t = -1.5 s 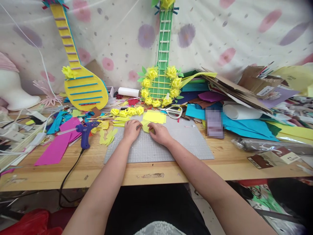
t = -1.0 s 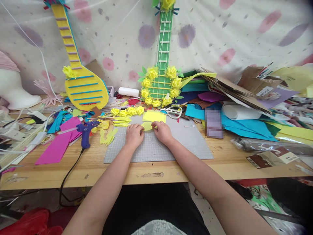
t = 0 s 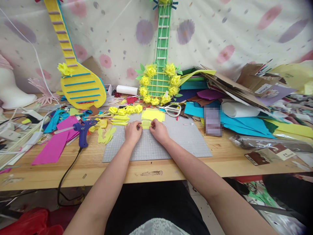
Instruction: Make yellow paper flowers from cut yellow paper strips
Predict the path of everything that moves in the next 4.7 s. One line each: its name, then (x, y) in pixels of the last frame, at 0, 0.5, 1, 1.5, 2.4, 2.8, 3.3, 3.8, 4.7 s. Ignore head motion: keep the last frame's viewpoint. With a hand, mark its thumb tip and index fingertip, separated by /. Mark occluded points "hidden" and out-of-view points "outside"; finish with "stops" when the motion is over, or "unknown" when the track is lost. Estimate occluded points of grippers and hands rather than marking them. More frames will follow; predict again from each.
yellow paper piece: (146, 124) (146, 125) (146, 124) (146, 125) (150, 119) (150, 116) (149, 119) (148, 123) (146, 126)
left hand: (141, 127)/(141, 124) (141, 128)/(143, 128) (143, 127)/(143, 127) (136, 129)/(142, 126) (145, 124)/(145, 122) (149, 121)/(149, 115) (148, 123)/(148, 117) (142, 124)/(140, 119) (139, 131)/(143, 125)
right hand: (152, 127)/(151, 125) (151, 127)/(150, 126) (151, 128)/(150, 126) (154, 128)/(151, 126) (160, 120)/(161, 119) (154, 120)/(158, 116) (153, 122)/(156, 117) (156, 124)/(154, 116) (153, 129)/(148, 123)

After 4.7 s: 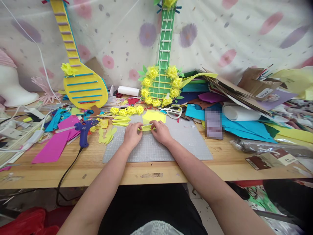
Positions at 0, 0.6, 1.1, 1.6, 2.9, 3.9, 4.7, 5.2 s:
left hand: (140, 132)/(144, 126) (141, 129)/(142, 126) (141, 130)/(143, 128) (144, 129)/(144, 130) (140, 128)/(142, 125) (143, 130)/(142, 130) (147, 124)/(145, 123) (149, 126)/(145, 123)

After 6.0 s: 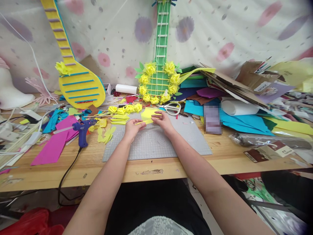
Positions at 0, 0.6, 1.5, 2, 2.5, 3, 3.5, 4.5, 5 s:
yellow paper piece: (147, 122) (147, 122) (147, 122) (147, 120) (119, 116) hidden hidden hidden hidden
yellow paper piece: hidden hidden hidden hidden (150, 115) (148, 114) (148, 113) (145, 123) (146, 123)
left hand: (146, 123)/(142, 121) (147, 122)/(143, 117) (143, 124)/(139, 121) (143, 121)/(139, 116) (118, 112)/(113, 108) (136, 118)/(136, 109) (143, 123)/(141, 113) (138, 123)/(135, 117) (138, 122)/(136, 116)
right hand: (152, 118)/(156, 113) (149, 121)/(152, 116) (153, 118)/(156, 117) (152, 118)/(154, 117) (158, 115)/(160, 114) (156, 118)/(153, 115) (156, 116)/(153, 114) (155, 122)/(155, 116) (155, 121)/(154, 117)

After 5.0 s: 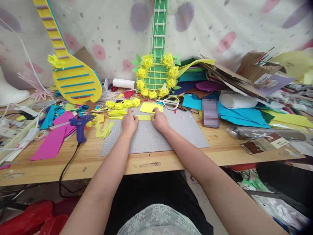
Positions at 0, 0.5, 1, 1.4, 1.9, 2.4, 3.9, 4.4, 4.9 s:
left hand: (136, 117)/(134, 111) (139, 116)/(138, 116) (139, 119)/(138, 117) (136, 118)/(134, 112) (141, 120)/(139, 112) (136, 113)/(139, 111) (139, 121)/(141, 120) (139, 121)/(141, 120) (141, 119)/(140, 120)
right hand: (153, 116)/(152, 112) (151, 115)/(150, 115) (154, 118)/(152, 114) (156, 117)/(152, 115) (152, 119)/(150, 111) (153, 116)/(149, 116) (147, 118)/(147, 120) stops

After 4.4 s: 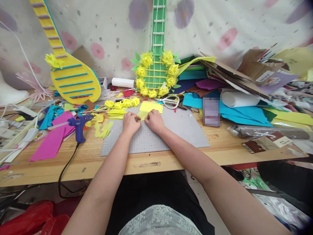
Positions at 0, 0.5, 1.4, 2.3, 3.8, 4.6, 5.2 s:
left hand: (139, 120)/(141, 120) (141, 118)/(140, 120) (142, 119)/(144, 118) (139, 115)/(144, 114) (142, 118)/(142, 115) (142, 117)/(142, 117) (140, 119)/(142, 118)

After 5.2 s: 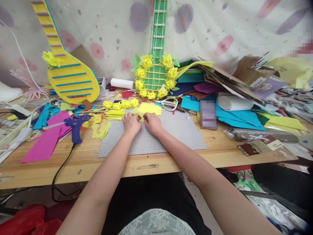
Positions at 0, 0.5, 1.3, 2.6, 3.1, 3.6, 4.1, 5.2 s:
left hand: (138, 120)/(141, 119) (132, 119)/(136, 115) (135, 118)/(136, 112) (135, 119)/(136, 116) (137, 122)/(138, 121) (136, 121)/(136, 122) (138, 120)/(136, 121) (132, 119)/(136, 115)
right hand: (147, 119)/(143, 118) (153, 118)/(149, 111) (147, 120)/(145, 119) (148, 119)/(144, 120) (143, 120)/(143, 120) (144, 118)/(144, 120) (144, 118)/(144, 120) (148, 117)/(145, 115)

